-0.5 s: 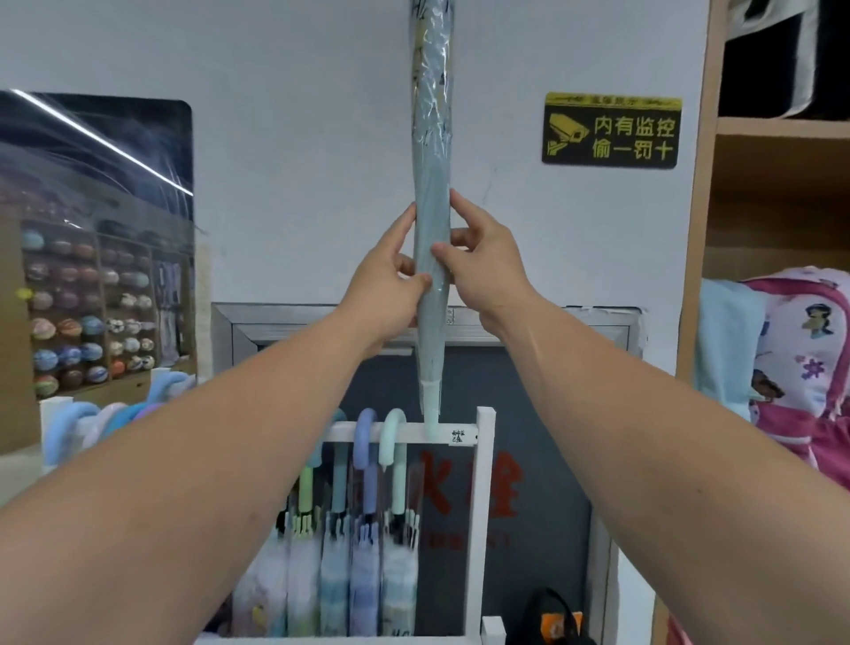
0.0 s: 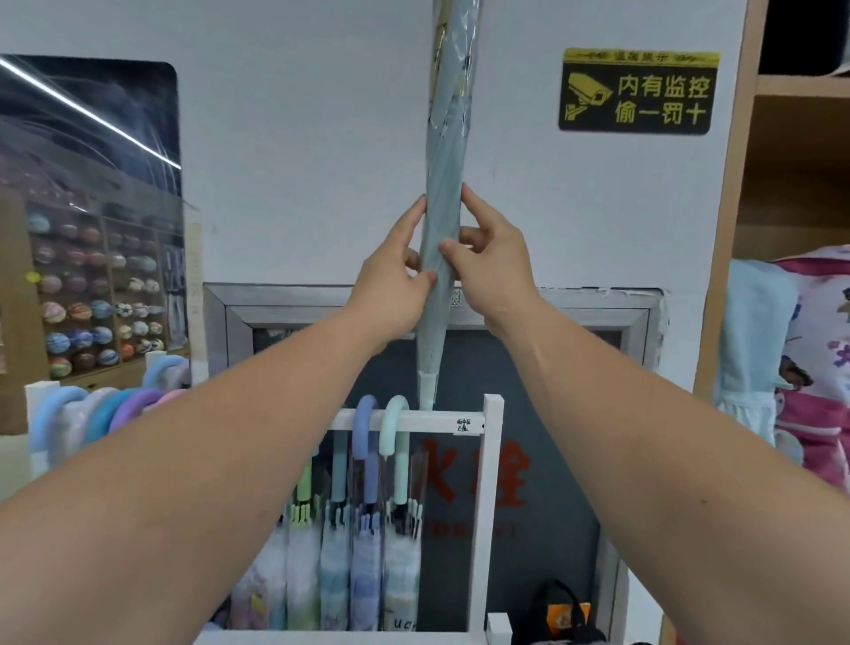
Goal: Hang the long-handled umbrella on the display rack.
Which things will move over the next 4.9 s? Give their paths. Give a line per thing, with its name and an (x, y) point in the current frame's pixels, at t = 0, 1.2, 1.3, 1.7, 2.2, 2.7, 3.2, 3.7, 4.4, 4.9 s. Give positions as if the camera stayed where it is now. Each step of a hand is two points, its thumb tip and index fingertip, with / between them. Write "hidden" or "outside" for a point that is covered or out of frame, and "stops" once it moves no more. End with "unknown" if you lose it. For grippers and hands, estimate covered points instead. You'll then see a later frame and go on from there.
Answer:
mint-green long-handled umbrella in clear plastic sleeve: (454, 43) (449, 164) (449, 164) (476, 116) (468, 130) (474, 58) (469, 174) (473, 260) (455, 333) (447, 395)
left hand: (430, 272)/(428, 192) (441, 291)/(442, 252) (443, 294)/(442, 256) (447, 251)/(447, 206) (454, 272)/(451, 228) (455, 213)/(452, 162) (459, 302)/(460, 263) (463, 363)/(458, 330) (455, 309)/(454, 293) (454, 371)/(456, 345)
right hand: (447, 245)/(462, 187) (444, 301)/(442, 282) (445, 303)/(443, 283) (456, 262)/(453, 245) (461, 283)/(458, 263) (461, 225)/(457, 202) (463, 311)/(461, 295) (467, 329)/(458, 323) (447, 378)/(444, 368) (456, 313)/(456, 308)

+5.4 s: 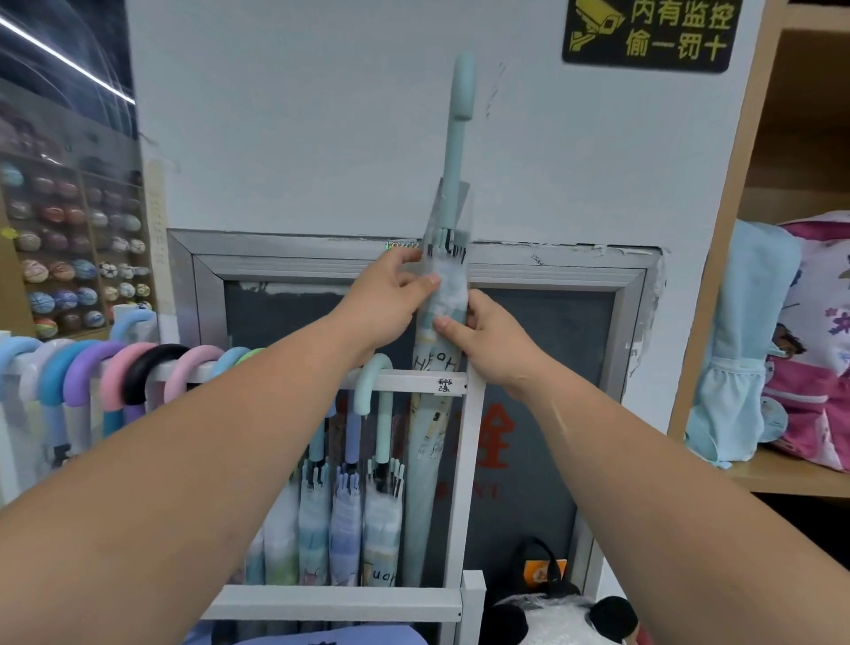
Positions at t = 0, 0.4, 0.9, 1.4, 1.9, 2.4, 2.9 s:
mint-green long-handled umbrella in clear plastic sleeve: (430, 398) (428, 435) (426, 464) (430, 487) (424, 535) (419, 569) (414, 570)
left hand: (437, 275)/(429, 258) (435, 319)/(436, 304) (421, 313)/(418, 320) (457, 257)/(442, 205) (455, 332)/(453, 282) (451, 405)/(451, 329) (447, 419)/(446, 347)
right hand: (432, 317)/(437, 306) (455, 297)/(444, 291) (432, 322)/(433, 321) (428, 347)/(429, 349) (471, 273)/(459, 272) (437, 368)/(435, 341) (430, 377)/(431, 352)

